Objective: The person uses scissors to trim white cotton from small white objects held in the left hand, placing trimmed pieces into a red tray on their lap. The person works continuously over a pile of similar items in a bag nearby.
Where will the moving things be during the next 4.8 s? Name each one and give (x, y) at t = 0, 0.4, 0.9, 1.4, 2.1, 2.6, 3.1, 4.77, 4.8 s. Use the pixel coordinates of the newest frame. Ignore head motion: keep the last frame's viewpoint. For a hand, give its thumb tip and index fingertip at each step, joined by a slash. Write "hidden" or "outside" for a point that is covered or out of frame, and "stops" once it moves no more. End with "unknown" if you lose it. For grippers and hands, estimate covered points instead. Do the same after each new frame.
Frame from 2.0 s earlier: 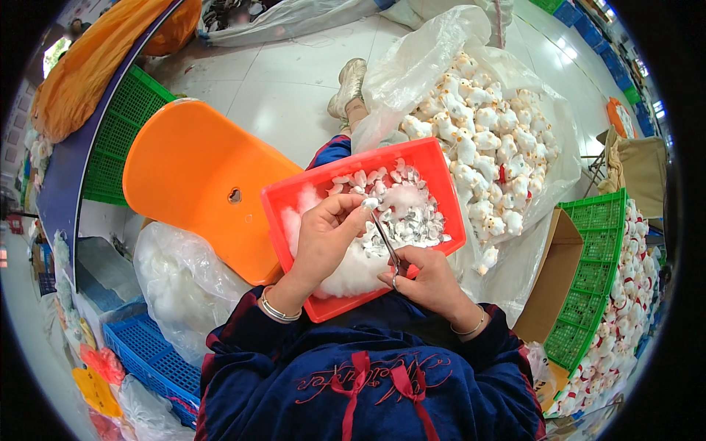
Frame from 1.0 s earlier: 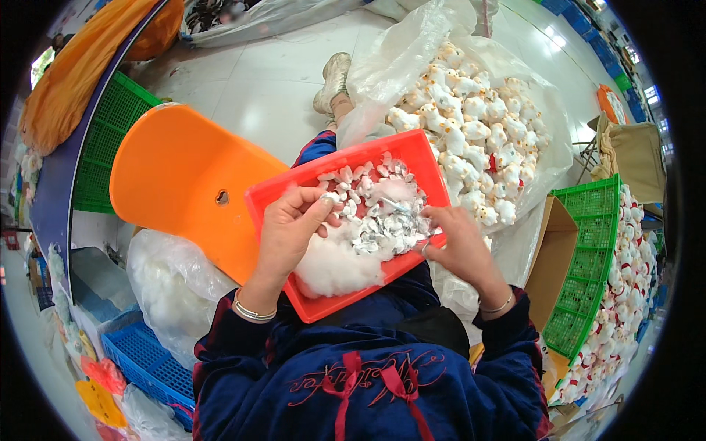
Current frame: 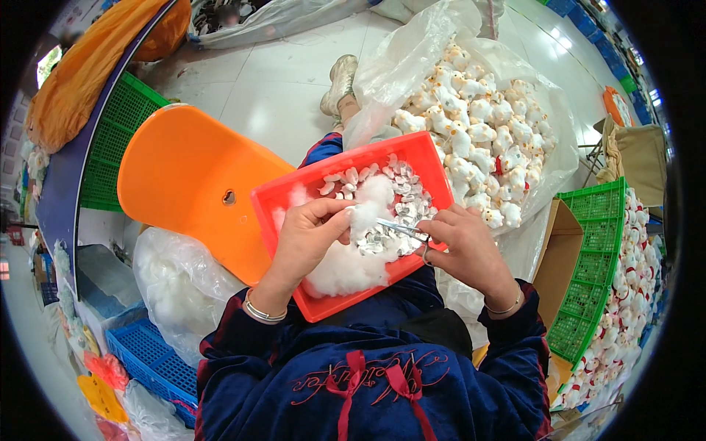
metal scissors: (408, 229) (403, 237) (414, 226) (398, 226) (394, 232) (410, 230) (456, 236) (438, 246) (439, 246)
tuft of white cotton: (373, 198) (383, 205) (377, 196) (373, 197) (375, 203) (383, 200) (435, 206) (409, 213) (410, 213)
left hand: (350, 215)/(356, 206) (356, 213)/(364, 201) (336, 199)/(348, 185) (347, 205)/(351, 199) (349, 218)/(354, 213) (337, 203)/(341, 205) (346, 194)/(345, 190) (372, 228)/(382, 220) (372, 225)/(381, 217)
right hand: (424, 255)/(420, 232) (417, 260)/(414, 237) (428, 255)/(429, 235) (417, 256)/(416, 234) (415, 257)/(413, 237) (428, 261)/(427, 242) (457, 272)/(463, 250) (444, 284)/(447, 259) (443, 285)/(446, 259)

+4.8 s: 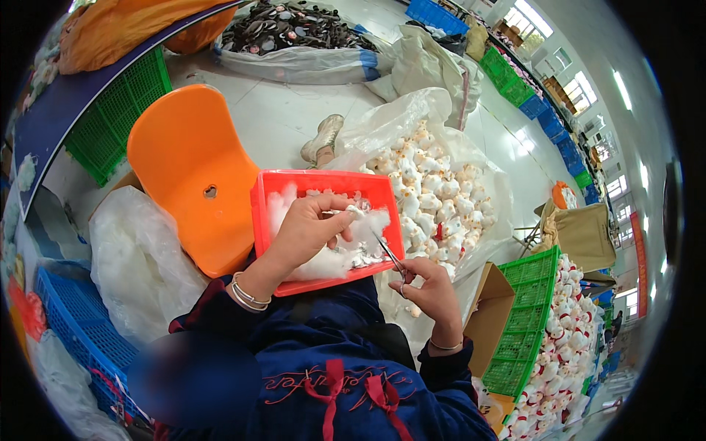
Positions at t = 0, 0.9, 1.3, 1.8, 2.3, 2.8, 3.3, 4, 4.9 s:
metal scissors: (390, 255) (374, 243) (384, 242) (391, 252) (386, 239) (373, 247) (375, 239) (377, 244) (375, 238)
small white fabric piece: (354, 212) (351, 196) (347, 209) (360, 221) (329, 198) (338, 218) (328, 215) (316, 204) (317, 208)
tuft of white cotton: (373, 223) (376, 217) (368, 215) (371, 233) (341, 219) (349, 229) (343, 223) (330, 216) (333, 221)
left hand: (351, 212)/(357, 211) (346, 196)/(355, 200) (346, 211)/(351, 206) (358, 222)/(361, 223) (332, 209)/(336, 208) (339, 219)/(342, 220) (329, 218)/(336, 214) (317, 205)/(321, 206) (319, 216)/(325, 215)
right hand: (392, 288)/(395, 266) (385, 278)/(392, 249) (391, 271)/(396, 252) (392, 277)/(396, 256) (393, 275)/(403, 246) (387, 273)/(387, 254) (386, 272)/(393, 237) (385, 281)/(392, 247) (391, 271)/(395, 236)

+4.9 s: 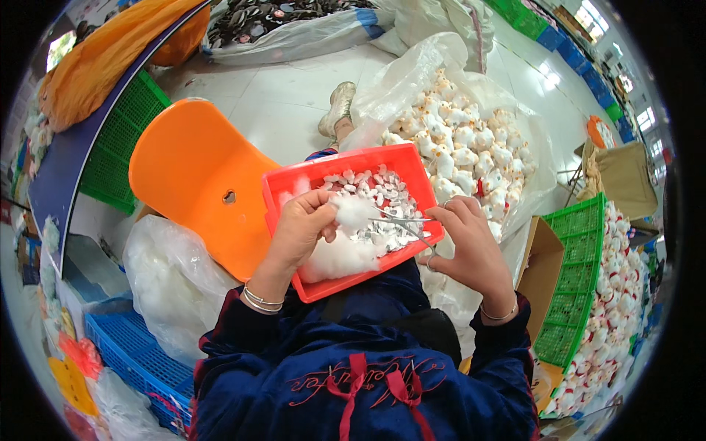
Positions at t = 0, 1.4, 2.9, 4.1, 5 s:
metal scissors: (404, 223) (393, 225) (385, 218) stops
right hand: (426, 257)/(425, 219) (411, 253)/(408, 231) (408, 245)/(403, 219) (402, 247)/(397, 221) (412, 246)/(406, 212)

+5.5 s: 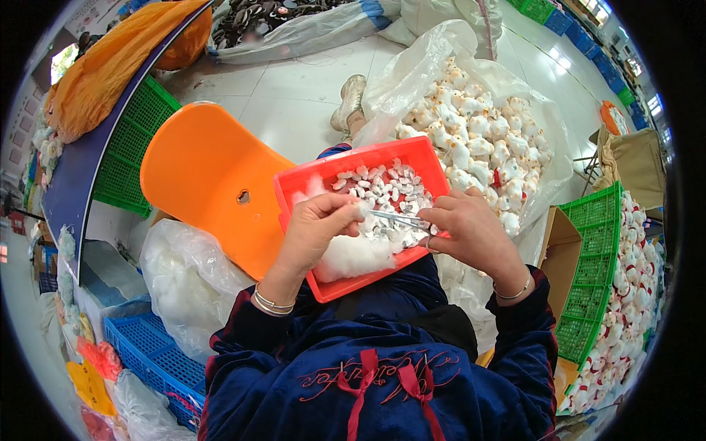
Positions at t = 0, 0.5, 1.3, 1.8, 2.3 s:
metal scissors: (404, 218) (449, 208) (384, 235) (377, 235) (407, 212)
small white fabric piece: (360, 206) (344, 208) (342, 180) (323, 174) (352, 189)
tuft of white cotton: (365, 215) (354, 221) (349, 234) (337, 225) (366, 196)
left hand: (354, 207)/(359, 205) (342, 205)/(347, 204) (335, 181)/(342, 178) (319, 174)/(326, 175) (351, 194)/(356, 185)
right hand: (426, 246)/(421, 222) (471, 225)/(470, 205) (412, 255)/(407, 235) (411, 263)/(406, 229) (435, 240)/(431, 215)

